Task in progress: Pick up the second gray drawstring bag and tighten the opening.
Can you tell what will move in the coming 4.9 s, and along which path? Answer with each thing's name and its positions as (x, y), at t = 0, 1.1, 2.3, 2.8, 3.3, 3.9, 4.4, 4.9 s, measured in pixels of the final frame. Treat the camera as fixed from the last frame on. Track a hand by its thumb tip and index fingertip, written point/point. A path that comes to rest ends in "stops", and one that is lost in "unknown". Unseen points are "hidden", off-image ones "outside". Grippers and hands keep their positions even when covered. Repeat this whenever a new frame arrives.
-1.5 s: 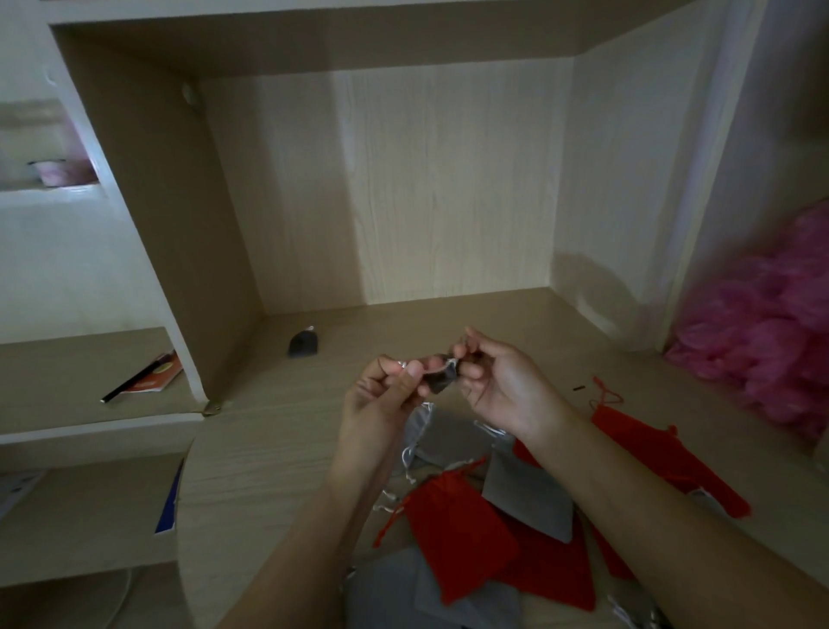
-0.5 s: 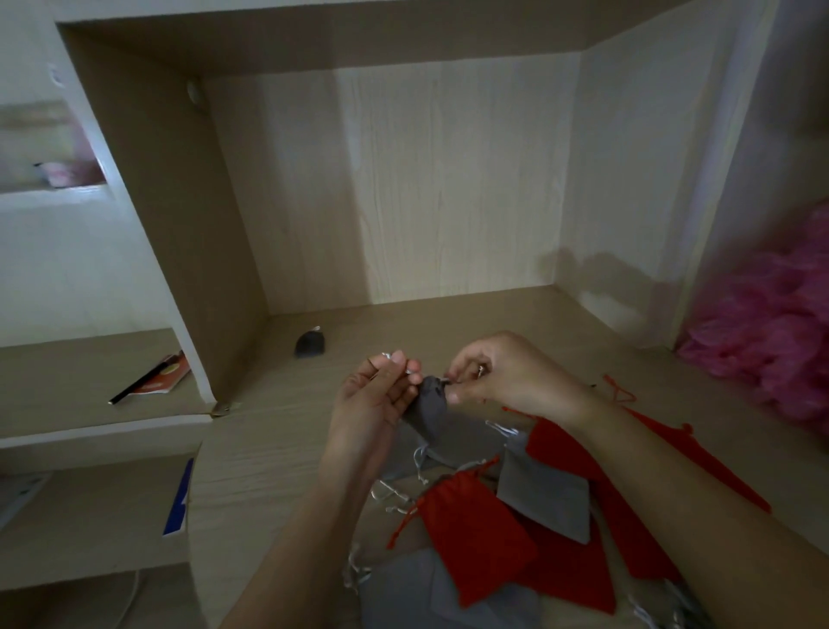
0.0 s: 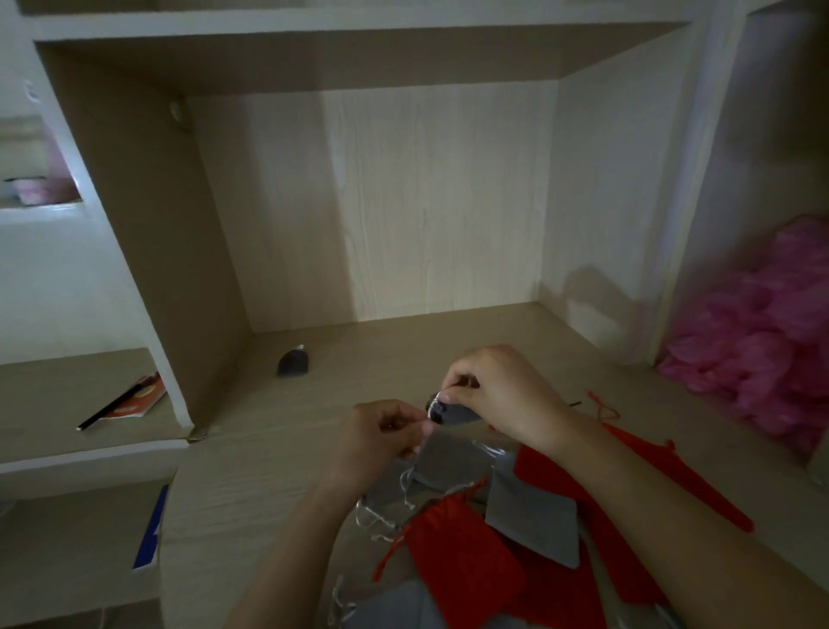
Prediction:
small gray drawstring bag: (453, 412) (418, 429) (422, 453) (429, 440) (431, 430) (437, 455) (433, 425) (434, 420)
left hand: (428, 424)/(428, 427) (387, 375)/(405, 393) (413, 408)/(421, 399) (410, 402)/(420, 393) (404, 383)/(414, 388) (417, 402)/(425, 404) (405, 381)/(414, 372) (405, 381)/(408, 369)
right hand: (436, 392)/(439, 396) (416, 393)/(402, 396) (406, 402)/(406, 397) (410, 395)/(405, 394) (404, 387)/(403, 373) (415, 410)/(423, 398) (410, 387)/(411, 367) (409, 382)/(406, 377)

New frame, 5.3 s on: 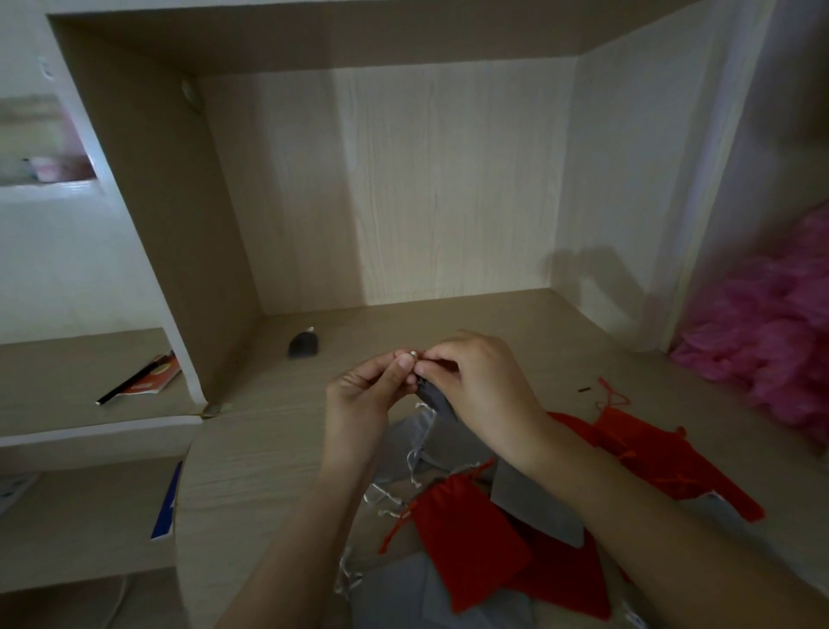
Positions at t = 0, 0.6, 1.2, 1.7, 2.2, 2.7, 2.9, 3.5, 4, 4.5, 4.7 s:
small gray drawstring bag: (435, 398) (442, 403) (435, 398) (446, 401) (457, 415) (457, 426) (457, 432) (456, 422) (461, 403) (443, 409) (448, 410)
left hand: (406, 360)/(416, 355) (405, 352)/(426, 359) (407, 355)/(421, 350) (415, 352)/(425, 362) (425, 393)/(431, 380) (433, 390)/(441, 376) (427, 396)/(432, 394) (426, 384)/(429, 390) (421, 364)/(427, 364) (422, 364)/(422, 360) (425, 362)/(424, 358)
right hand: (412, 360)/(415, 368) (414, 357)/(415, 365) (411, 356)/(409, 366) (416, 361)/(421, 370) (426, 377)/(429, 384) (436, 375)/(441, 386) (435, 386)/(439, 394) (419, 374)/(423, 391) (422, 375)/(427, 376) (431, 361)/(427, 365) (434, 359)/(421, 354)

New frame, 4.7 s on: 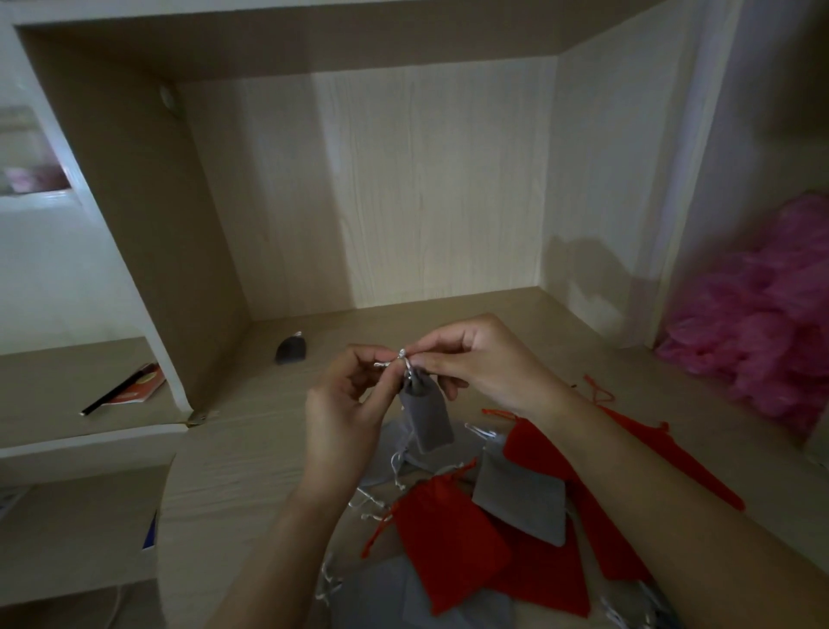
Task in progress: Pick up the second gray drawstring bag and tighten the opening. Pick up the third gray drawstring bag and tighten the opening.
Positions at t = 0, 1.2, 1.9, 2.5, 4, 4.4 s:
small gray drawstring bag: (426, 411) (387, 408) (376, 411) (390, 406) (341, 370) (280, 354)
left hand: (402, 364)/(401, 360) (387, 351)/(374, 349) (376, 350)/(368, 336) (392, 352)/(377, 356) (325, 361)/(325, 358) (272, 345)/(268, 348)
right hand: (412, 360)/(399, 355) (392, 354)/(389, 346) (389, 354)/(384, 349) (390, 352)/(386, 343) (416, 380)/(424, 348) (422, 408)/(430, 394)

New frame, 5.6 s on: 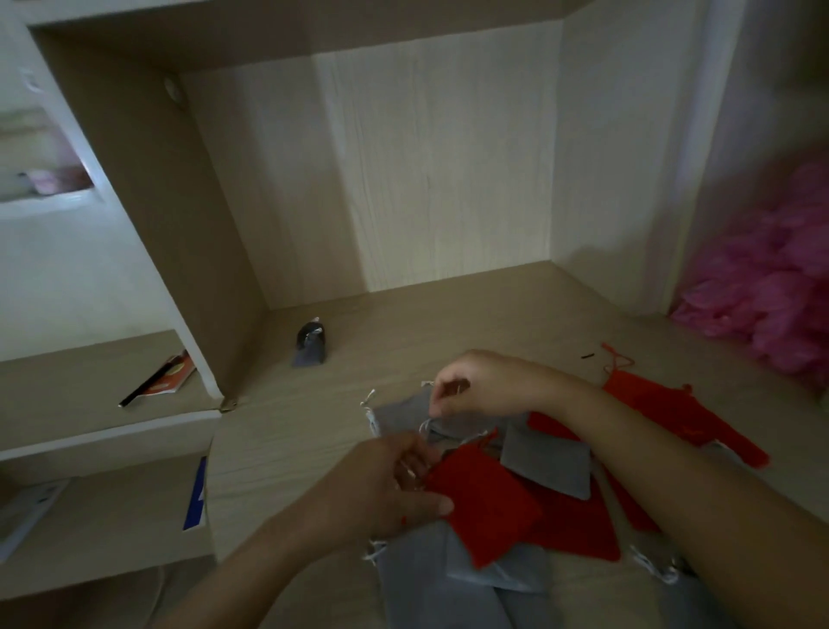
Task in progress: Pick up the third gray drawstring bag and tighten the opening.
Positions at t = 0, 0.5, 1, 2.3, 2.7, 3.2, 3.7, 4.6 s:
small gray drawstring bag: hidden (438, 457) (447, 369) (436, 343) (375, 363) (370, 363) (434, 395) (451, 375)
left hand: (453, 505)/(441, 467) (450, 505)/(422, 463) (436, 388)/(417, 387) (385, 329)/(386, 337) (354, 336)/(354, 349) (348, 310)/(352, 328) (430, 341)/(431, 345) (428, 329)/(441, 340)
right hand: (426, 412)/(434, 414) (457, 471)/(447, 450) (441, 358)/(433, 332) (470, 302)/(480, 331) (430, 348)/(445, 374) (434, 322)/(438, 325) (429, 327)/(427, 332) (426, 349)/(433, 351)

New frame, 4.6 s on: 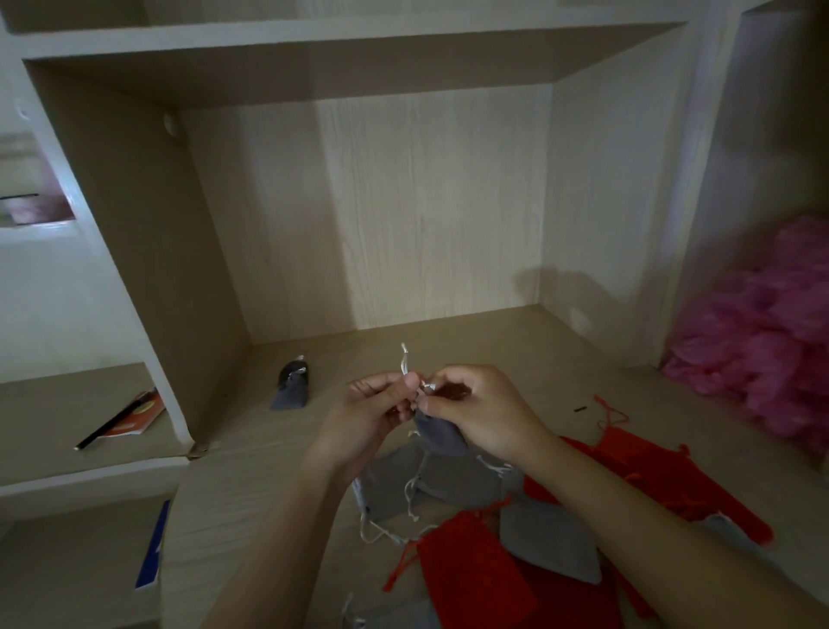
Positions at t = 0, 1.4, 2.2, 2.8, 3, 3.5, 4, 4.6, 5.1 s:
small gray drawstring bag: (440, 432) (443, 432) (429, 406) (473, 413) (461, 422) (485, 439) (449, 408) (421, 423) (419, 441)
left hand: (418, 381)/(431, 394) (428, 386)/(432, 385) (415, 363)/(410, 379) (448, 386)/(441, 394) (425, 380)/(417, 386) (444, 431)/(453, 425) (429, 394)/(433, 400) (424, 386)/(433, 385) (428, 403)/(440, 391)
right hand: (414, 401)/(422, 404) (430, 400)/(442, 392) (447, 380)/(445, 364) (468, 374)/(461, 367) (472, 392)/(457, 389) (439, 379)/(480, 400) (452, 361)/(469, 392) (437, 385)/(430, 403) (437, 370)/(433, 422)

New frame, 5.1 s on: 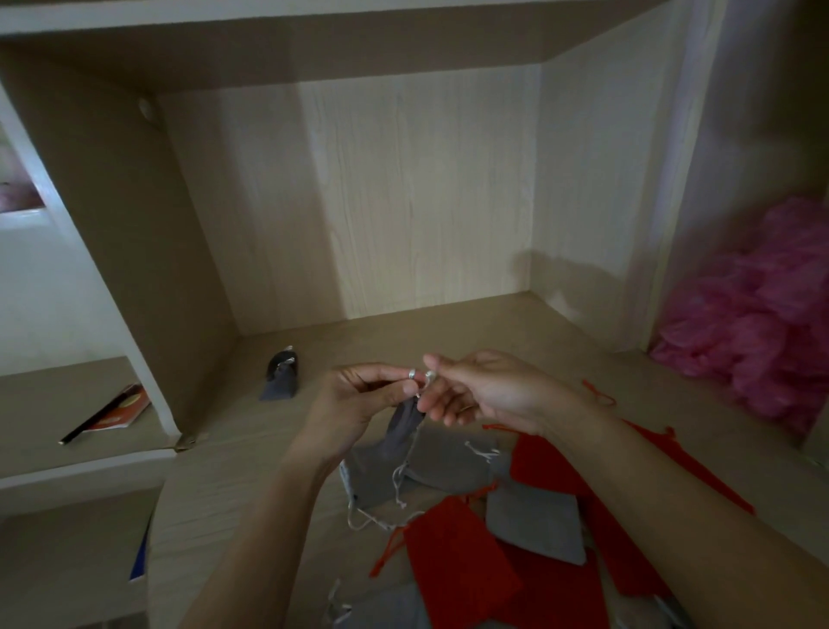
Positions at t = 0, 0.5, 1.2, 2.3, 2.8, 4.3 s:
small gray drawstring bag: (404, 428) (415, 436) (406, 417) (427, 419) (424, 405) (419, 423)
left hand: (413, 390)/(424, 378) (418, 395)/(432, 379) (398, 369)/(402, 357) (401, 386)/(411, 380) (403, 376)/(418, 364) (414, 371)/(417, 385)
right hand: (421, 356)/(418, 409) (424, 405)/(416, 412) (410, 384)/(402, 372) (405, 380)/(403, 375) (414, 358)/(398, 350) (415, 381)/(412, 365)

